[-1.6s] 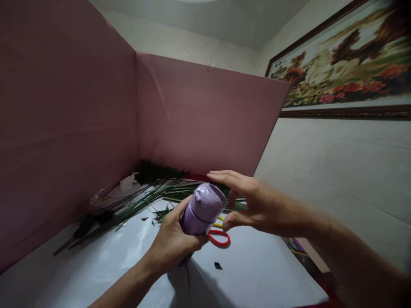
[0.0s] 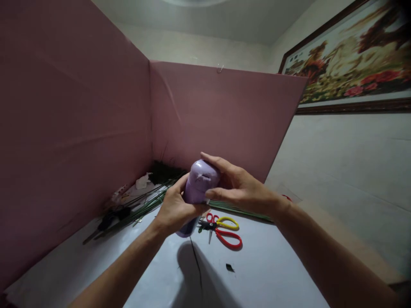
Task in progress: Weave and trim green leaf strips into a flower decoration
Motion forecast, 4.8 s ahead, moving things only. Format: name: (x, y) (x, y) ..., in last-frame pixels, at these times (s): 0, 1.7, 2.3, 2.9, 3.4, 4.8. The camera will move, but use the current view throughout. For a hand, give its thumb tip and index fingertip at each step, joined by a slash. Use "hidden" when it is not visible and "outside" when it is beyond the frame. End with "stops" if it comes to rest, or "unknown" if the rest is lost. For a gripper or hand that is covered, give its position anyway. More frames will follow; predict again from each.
purple water bottle: (196, 195) (132, 171) stops
scissors with red and yellow handles: (222, 229) (218, 226) (220, 229) (231, 225) (236, 229) (231, 231)
woven green leaf flower: (171, 215) (171, 215) (190, 208) (205, 214) (215, 224) (207, 223)
left hand: (210, 206)/(205, 183) (144, 167)/(125, 162) (185, 209)/(182, 206) (197, 213)/(195, 202) (197, 209)/(193, 195) (210, 227)/(210, 226)
right hand: (205, 193)/(200, 157) (227, 222)/(222, 223) (231, 234)/(221, 224) (225, 216)/(223, 214) (227, 222)/(231, 211) (220, 228)/(224, 215)

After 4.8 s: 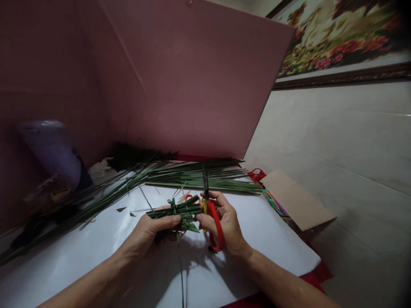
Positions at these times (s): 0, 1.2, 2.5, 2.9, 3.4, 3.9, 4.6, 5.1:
scissors with red and yellow handles: (211, 214) (210, 213) (204, 225) (204, 226) (202, 226) (201, 226) (201, 228) (199, 225)
woven green leaf flower: (175, 215) (176, 216) (156, 199) (156, 200) (156, 199) (156, 200) (157, 200) (153, 199)
left hand: (184, 215)/(184, 214) (184, 218)/(182, 213) (163, 200)/(160, 193) (164, 202)/(161, 195) (162, 201)/(158, 194) (163, 201)/(159, 196) (164, 202)/(159, 200) (160, 200)/(154, 196)
right hand: (196, 215)/(202, 197) (198, 214)/(201, 198) (192, 244)/(195, 221) (192, 240)/(194, 220) (190, 242)/(194, 221) (189, 241)/(190, 223) (186, 241)/(193, 222) (194, 237)/(191, 220)

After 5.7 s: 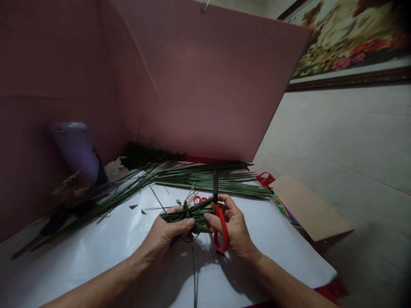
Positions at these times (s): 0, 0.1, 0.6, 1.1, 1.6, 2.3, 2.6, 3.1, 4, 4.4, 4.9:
scissors with red and yellow handles: (218, 216) (221, 215) (217, 219) (215, 223) (217, 220) (220, 212) (222, 216) (226, 221) (229, 232) (229, 237) (228, 239)
woven green leaf flower: (188, 216) (190, 215) (195, 223) (189, 244) (188, 241) (185, 238) (178, 229) (175, 226) (172, 238) (170, 243) (169, 243)
left hand: (196, 218)/(193, 215) (197, 218)/(194, 209) (189, 216)/(185, 204) (196, 234)/(190, 234) (198, 234)/(199, 235) (195, 226)/(196, 227) (188, 215)/(188, 218) (184, 213)/(186, 217) (182, 229)/(182, 233) (178, 238)/(179, 232) (177, 239)/(179, 233)
right hand: (206, 213)/(211, 200) (207, 213)/(211, 200) (206, 218)/(209, 204) (203, 230)/(205, 211) (205, 223)/(206, 208) (208, 211)/(212, 202) (213, 230)/(210, 207) (219, 233)/(214, 213) (227, 245)/(216, 230) (225, 251)/(216, 236) (224, 255)/(218, 240)

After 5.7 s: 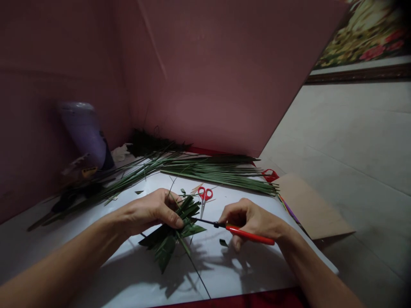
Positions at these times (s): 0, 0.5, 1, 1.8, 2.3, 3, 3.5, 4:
scissors with red and yellow handles: (234, 229) (235, 229) (234, 231) (234, 225) (222, 219) (219, 220) stops
woven green leaf flower: (173, 230) (173, 234) (173, 234) (175, 226) (175, 211) (175, 208) stops
left hand: (182, 228)/(183, 221) (182, 230)/(182, 223) (182, 230)/(181, 223) (184, 222)/(186, 218) (184, 196)/(185, 199) (184, 195)/(187, 195) stops
right hand: (231, 248)/(223, 229) (234, 251)/(225, 230) (230, 244)/(224, 230) (228, 239)/(224, 223) (214, 230)/(214, 217) (215, 231)/(210, 218) (222, 231)/(209, 218) (225, 230)/(209, 217)

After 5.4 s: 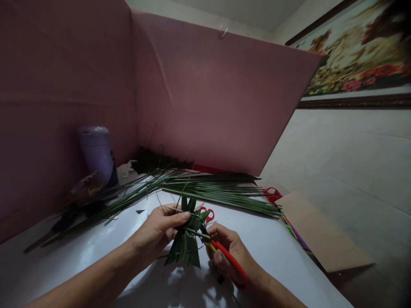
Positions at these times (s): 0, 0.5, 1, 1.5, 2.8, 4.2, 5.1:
scissors with red and yellow handles: (218, 248) (218, 251) (216, 256) (218, 259) (220, 261) (215, 252) (218, 250)
woven green leaf flower: (186, 231) (186, 233) (189, 235) (190, 236) (191, 239) (187, 239) (185, 247)
left hand: (193, 215)/(191, 217) (191, 212)/(189, 214) (191, 212)/(186, 216) (193, 215)/(186, 218) (194, 217)/(187, 222) (192, 217)/(187, 221) (193, 219)/(186, 226)
right hand: (218, 255)/(207, 244) (213, 257)/(208, 246) (220, 260)/(203, 247) (209, 261)/(206, 250) (210, 258)/(207, 251) (220, 253)/(204, 245) (225, 244)/(206, 242)

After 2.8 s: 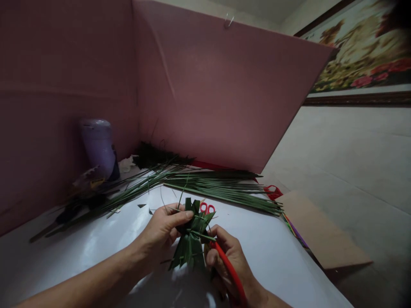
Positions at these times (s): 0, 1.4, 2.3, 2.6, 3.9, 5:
scissors with red and yellow handles: (220, 256) (216, 247) stops
woven green leaf flower: (191, 234) (188, 234) (186, 241) (186, 242) (183, 243) (186, 241)
right hand: (211, 253)/(208, 246) (222, 248)/(205, 240) (227, 240)/(206, 237) (222, 247)/(206, 241) (220, 250)/(205, 242) (213, 248)/(207, 245)

